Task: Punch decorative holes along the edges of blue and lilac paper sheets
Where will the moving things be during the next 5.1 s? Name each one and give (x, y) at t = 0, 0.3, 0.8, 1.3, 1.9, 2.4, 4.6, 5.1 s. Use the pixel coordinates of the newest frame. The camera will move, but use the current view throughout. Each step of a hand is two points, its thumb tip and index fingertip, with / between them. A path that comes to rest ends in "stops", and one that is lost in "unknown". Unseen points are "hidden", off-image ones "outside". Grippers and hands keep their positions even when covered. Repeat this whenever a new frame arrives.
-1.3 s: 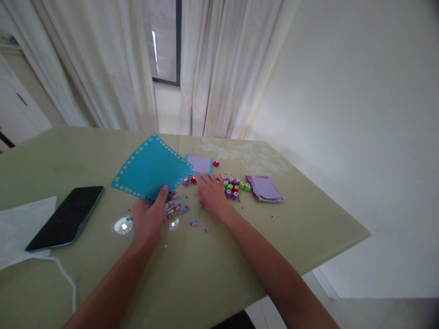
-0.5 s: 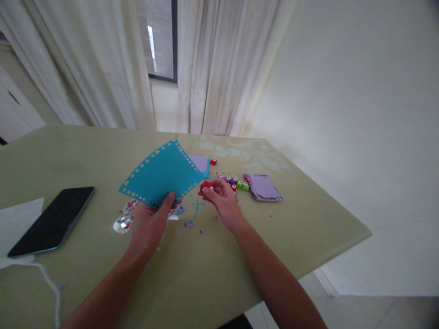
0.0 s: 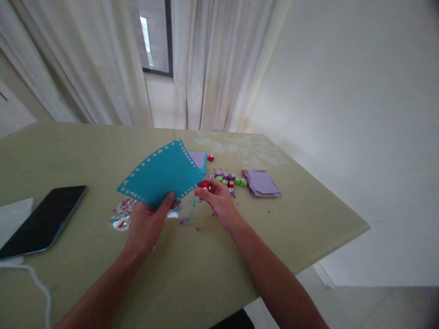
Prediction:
blue paper sheet with punched edges: (163, 175) (169, 178) (174, 180) (174, 180) (163, 174) (138, 167) hidden (173, 179)
red mini craft punch: hidden hidden hidden hidden hidden (241, 175) (237, 188) (237, 188)
purple mini craft punch: (177, 178) (177, 178) (177, 178) (177, 178) (177, 178) (177, 178) (200, 193) (205, 193)
left hand: (175, 192)/(174, 193) (176, 193)/(174, 187) (181, 194)/(178, 188) (182, 194)/(179, 189) (174, 191)/(172, 191) (153, 186)/(157, 188) unknown
right hand: (194, 190)/(200, 188) (194, 191)/(200, 190) (201, 183)/(203, 191) (201, 183)/(203, 191) (210, 179)/(209, 175) (237, 176)/(238, 173) (195, 195)/(198, 191) (208, 175)/(204, 172)

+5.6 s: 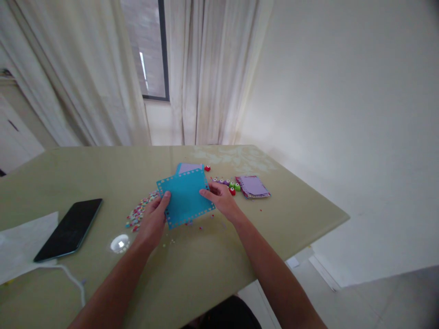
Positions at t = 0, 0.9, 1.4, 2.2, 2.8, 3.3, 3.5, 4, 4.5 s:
blue paper sheet with punched edges: (187, 196) (189, 191) (189, 210) (197, 211) (196, 211) (194, 211) (196, 221) (189, 219) (182, 211)
left hand: (172, 191)/(173, 200) (182, 201)/(175, 190) (183, 201)/(179, 203) (188, 199)/(183, 203) (187, 200)/(185, 204) (184, 197)/(181, 200) (192, 204)/(187, 196) (184, 201)/(181, 205) (177, 195)/(174, 199)
right hand: (199, 190)/(202, 193) (202, 188)/(204, 185) (193, 202)/(194, 193) (191, 195)/(195, 200) (192, 196)/(198, 201) (193, 194)/(197, 201) (188, 202)/(190, 209) (185, 208)/(187, 216) (188, 206)/(194, 215)

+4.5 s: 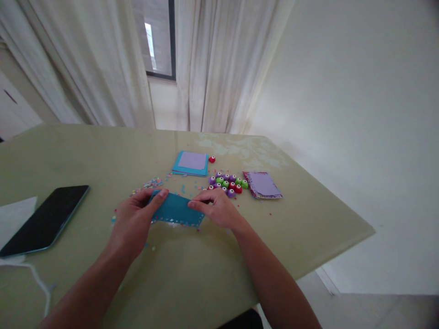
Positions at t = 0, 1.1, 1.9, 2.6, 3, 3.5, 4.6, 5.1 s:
blue paper sheet with punched edges: (177, 210) (183, 187) (182, 198) (173, 201) (176, 207) (178, 211) (178, 219) (178, 218)
purple mini craft punch: (204, 193) (204, 193) (204, 193) (202, 184) (196, 189) (195, 193) (194, 197) (193, 197)
left hand: (172, 191)/(169, 194) (176, 190)/(174, 185) (181, 194)/(180, 193) (183, 197)/(177, 189) (185, 200)/(180, 195) (188, 203)/(184, 200) (188, 205)/(185, 213) (189, 205)/(183, 213)
right hand: (185, 205)/(191, 215) (192, 191)/(195, 193) (206, 185)/(204, 183) (199, 186)/(198, 181) (196, 188)/(198, 183) (190, 196)/(193, 186) (187, 200)/(190, 192) (184, 202)/(189, 191)

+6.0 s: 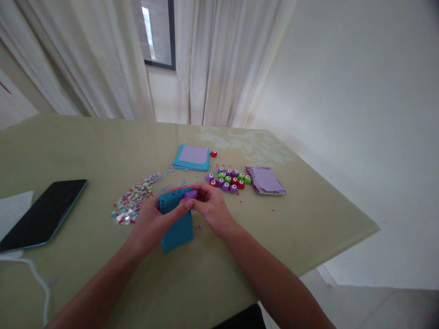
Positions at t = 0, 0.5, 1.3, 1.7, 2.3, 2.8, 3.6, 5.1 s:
blue paper sheet with punched edges: (176, 219) (173, 208) (171, 206) (172, 206) (175, 205) (175, 205) (180, 211) (180, 213)
red mini craft punch: (213, 183) (213, 183) (213, 183) (214, 184) (197, 186) (195, 186) (194, 192) (194, 193)
purple mini craft punch: (190, 196) (203, 184) (204, 192) stops
left hand: (194, 202)/(189, 192) (181, 193)/(178, 189) (176, 190)/(174, 187) (178, 191)/(175, 188) (182, 192)/(178, 189) (182, 193)/(178, 191) (188, 198)/(184, 196) (189, 197)/(187, 192)
right hand: (179, 202)/(184, 190) (195, 190)/(196, 177) (213, 183)/(210, 177) (212, 186)/(213, 181) (192, 193)/(203, 184) (188, 193)/(201, 187) (181, 204)/(186, 190) (181, 200)/(184, 193)

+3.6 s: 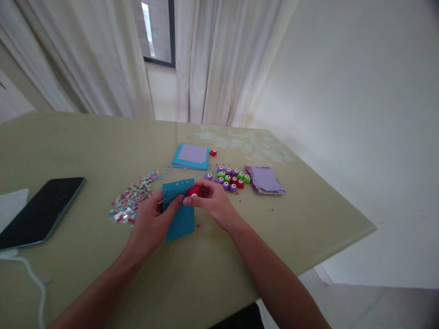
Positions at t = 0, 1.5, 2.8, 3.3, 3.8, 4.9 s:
blue paper sheet with punched edges: (180, 210) (180, 212) (175, 202) stops
red mini craft punch: (194, 191) (194, 192) (214, 180) (209, 189) (209, 189) hidden
purple mini craft punch: (209, 177) (209, 177) (209, 177) (209, 177) (209, 177) (195, 188)
left hand: (188, 197)/(184, 195) (189, 196)/(187, 191) (181, 191)/(178, 186) stops
right hand: (181, 203)/(186, 189) (181, 199)/(184, 192) (209, 184)/(208, 173) (209, 177)/(208, 173) (209, 174)/(208, 168) (194, 181)/(191, 184)

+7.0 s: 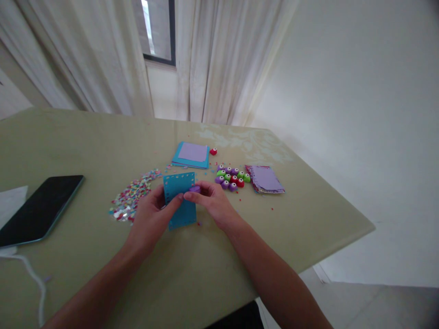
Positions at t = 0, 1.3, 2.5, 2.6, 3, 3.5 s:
purple mini craft punch: (195, 190) (201, 184) (205, 180) stops
left hand: (187, 193)/(184, 184) (186, 190)/(184, 190) (179, 185)/(176, 183) (178, 185)/(175, 183) (188, 192)/(173, 178) (186, 192)/(176, 181)
right hand: (182, 195)/(187, 192) (191, 186)/(197, 183) (205, 182)/(202, 177) (204, 183)/(200, 180) (221, 180)/(218, 175) (221, 183)/(214, 176)

